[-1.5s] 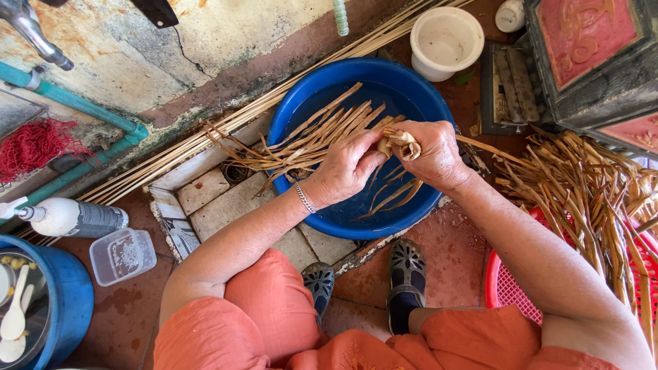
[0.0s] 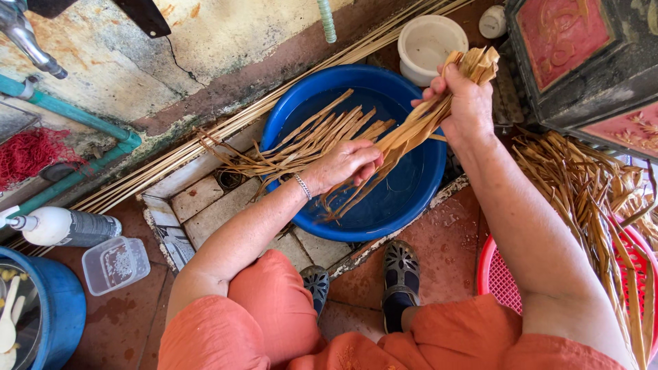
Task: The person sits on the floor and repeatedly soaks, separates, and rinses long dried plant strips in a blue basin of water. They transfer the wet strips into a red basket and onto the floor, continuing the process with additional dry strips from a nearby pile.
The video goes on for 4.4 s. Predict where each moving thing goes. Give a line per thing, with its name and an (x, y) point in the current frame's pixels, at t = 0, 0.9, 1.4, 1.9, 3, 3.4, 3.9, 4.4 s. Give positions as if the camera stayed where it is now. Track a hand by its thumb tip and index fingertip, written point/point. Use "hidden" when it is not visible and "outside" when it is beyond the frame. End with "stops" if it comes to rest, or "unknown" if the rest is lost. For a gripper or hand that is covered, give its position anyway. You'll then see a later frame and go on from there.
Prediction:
thick bundle of tan plant strips: (413, 128) (466, 132) (417, 113) (416, 121) (370, 197) (410, 129) (454, 176) (589, 268)
left hand: (377, 152)/(376, 167) (350, 208)/(342, 223) (383, 188)/(360, 110) (337, 178)/(329, 174) (316, 214)/(315, 208) (413, 165)/(398, 121) (373, 182)/(367, 175) (531, 183)/(560, 170)
right hand: (451, 61)/(444, 67) (567, 70)/(562, 66) (462, 47)/(456, 53) unknown

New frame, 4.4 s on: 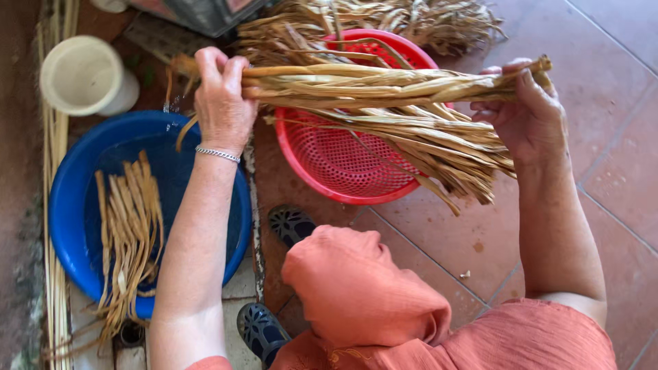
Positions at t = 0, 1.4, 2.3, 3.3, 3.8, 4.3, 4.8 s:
thick bundle of tan plant strips: (365, 84) (416, 107) (416, 107) hidden hidden hidden hidden
thin bunch of wet tan plant strips: (132, 231) (132, 231) (136, 202) (137, 195) (147, 202) (157, 198) (147, 197)
left hand: (253, 93)/(245, 67) (200, 230)/(187, 225) (130, 219)/(135, 208) (119, 212)/(124, 211) (126, 220)/(135, 218) (151, 214)/(139, 196) (127, 208)/(134, 201)
right hand: (525, 75)/(508, 75) (306, 188)/(298, 181) (153, 184)/(118, 181) (145, 187)/(136, 183) (139, 198)/(149, 196) (140, 200)/(147, 198) (136, 200)/(142, 199)

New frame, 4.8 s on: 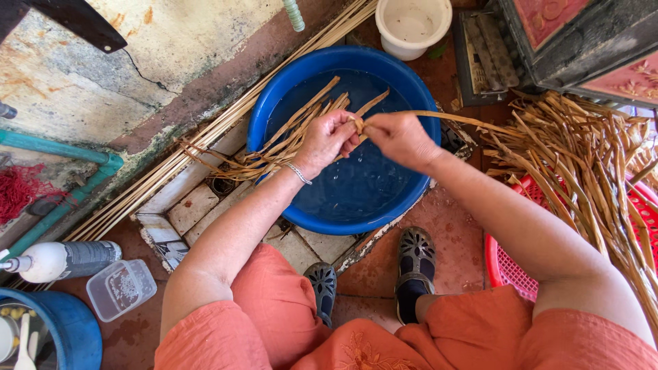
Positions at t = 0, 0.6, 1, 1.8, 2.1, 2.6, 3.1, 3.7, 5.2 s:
thin bunch of wet tan plant strips: (357, 126) (381, 110) (382, 104) (384, 126) (383, 123) (435, 103) (425, 152) (435, 167) (462, 155)
left hand: (354, 125)/(358, 124) (359, 134)/(367, 141) (361, 137)/(364, 111) outside outside (375, 190)/(390, 191) (357, 171)/(350, 157) (386, 156)/(388, 152) (407, 194)/(401, 207)
right hand: (369, 128)/(372, 131) (429, 57)/(424, 67) (433, 46)/(433, 57) (415, 81)/(416, 86) (431, 65)/(430, 71) (552, 16)/(546, 18) (446, 113)/(441, 114) (438, 114)/(428, 119) (587, 62)/(564, 61)

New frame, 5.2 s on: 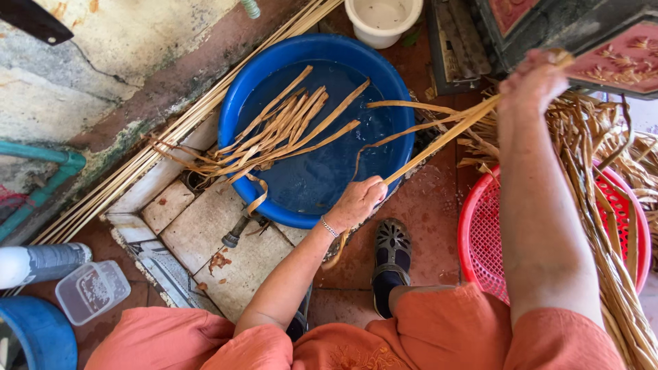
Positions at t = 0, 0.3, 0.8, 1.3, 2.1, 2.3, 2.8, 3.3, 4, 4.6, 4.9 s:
thin bunch of wet tan plant strips: (437, 144) (435, 134) (401, 152) (407, 135) (434, 118) (436, 128) (464, 139) (439, 124) (424, 165) (416, 151) (404, 155)
left hand: (380, 185)/(376, 199) (339, 188)/(337, 193) (332, 162)/(329, 144) (377, 163)/(383, 153) (420, 129)/(424, 145) (425, 142)/(428, 154) (405, 185)/(398, 190) (322, 182)/(321, 167) (341, 142)/(338, 130) (363, 181)/(368, 159) (393, 135)/(398, 133)
right hand: (555, 48)/(533, 47) (561, 45)/(534, 52) (411, 119)/(401, 123) (413, 101)/(410, 101) (439, 79)/(431, 88) (470, 69)/(459, 76) (575, 56)/(556, 54) (486, 69)/(468, 74) (405, 136)/(405, 136) (427, 93)/(426, 96) (401, 111)/(404, 111)

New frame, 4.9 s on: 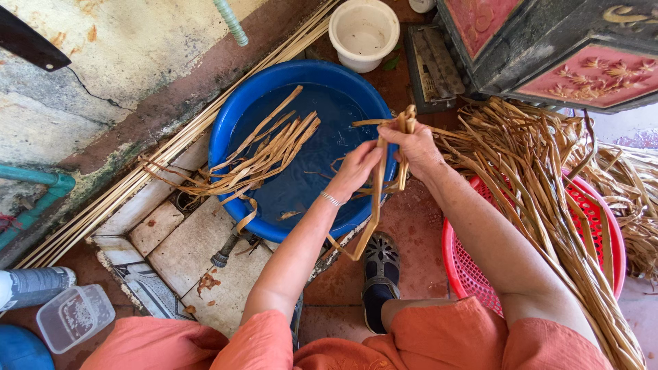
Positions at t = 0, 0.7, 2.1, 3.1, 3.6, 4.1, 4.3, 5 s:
thin bunch of wet tan plant strips: (389, 170) (411, 146) (407, 142) (402, 171) (368, 157) (364, 154) (362, 154) (368, 161)
left hand: (378, 151)/(383, 149) (397, 156)/(399, 173) (305, 200)/(302, 188) (338, 176)/(337, 171) (335, 161)/(336, 149) (338, 155)/(338, 162) (337, 154)/(331, 144) (361, 170)/(361, 152)
right hand: (384, 128)/(387, 128) (420, 97)/(413, 106) (444, 93)/(430, 100) (392, 135)/(389, 134) (381, 158)/(372, 144) (372, 150)/(373, 148) (365, 158)/(365, 154) (367, 157)/(371, 155)

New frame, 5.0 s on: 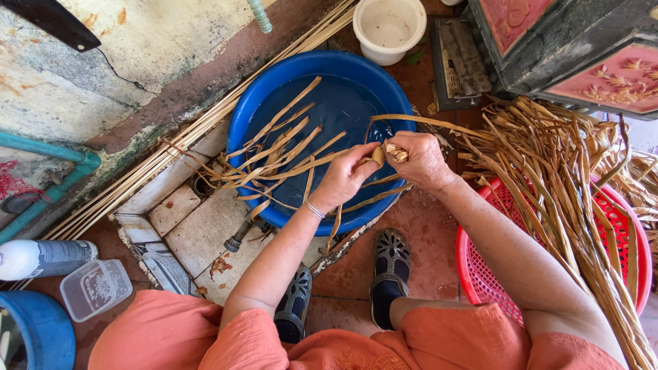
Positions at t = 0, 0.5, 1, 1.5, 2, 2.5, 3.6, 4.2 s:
thin bunch of wet tan plant strips: (386, 156) (381, 152) (405, 150) (398, 159) (423, 152) (462, 160) (386, 153) (388, 151)
left hand: (377, 165)/(379, 147) (369, 145)/(372, 145) (380, 158)/(386, 151) (398, 133)/(403, 150) (407, 171)/(407, 188) (391, 213)/(387, 226) (357, 160)/(359, 148) (357, 159)/(358, 163)
right hand: (385, 152)/(389, 151) (379, 150)/(385, 147) (417, 106)/(405, 114) (399, 113)/(392, 122) (457, 88)/(450, 95) (577, 93)/(556, 101) (403, 131)/(402, 128) (392, 143)/(398, 147)

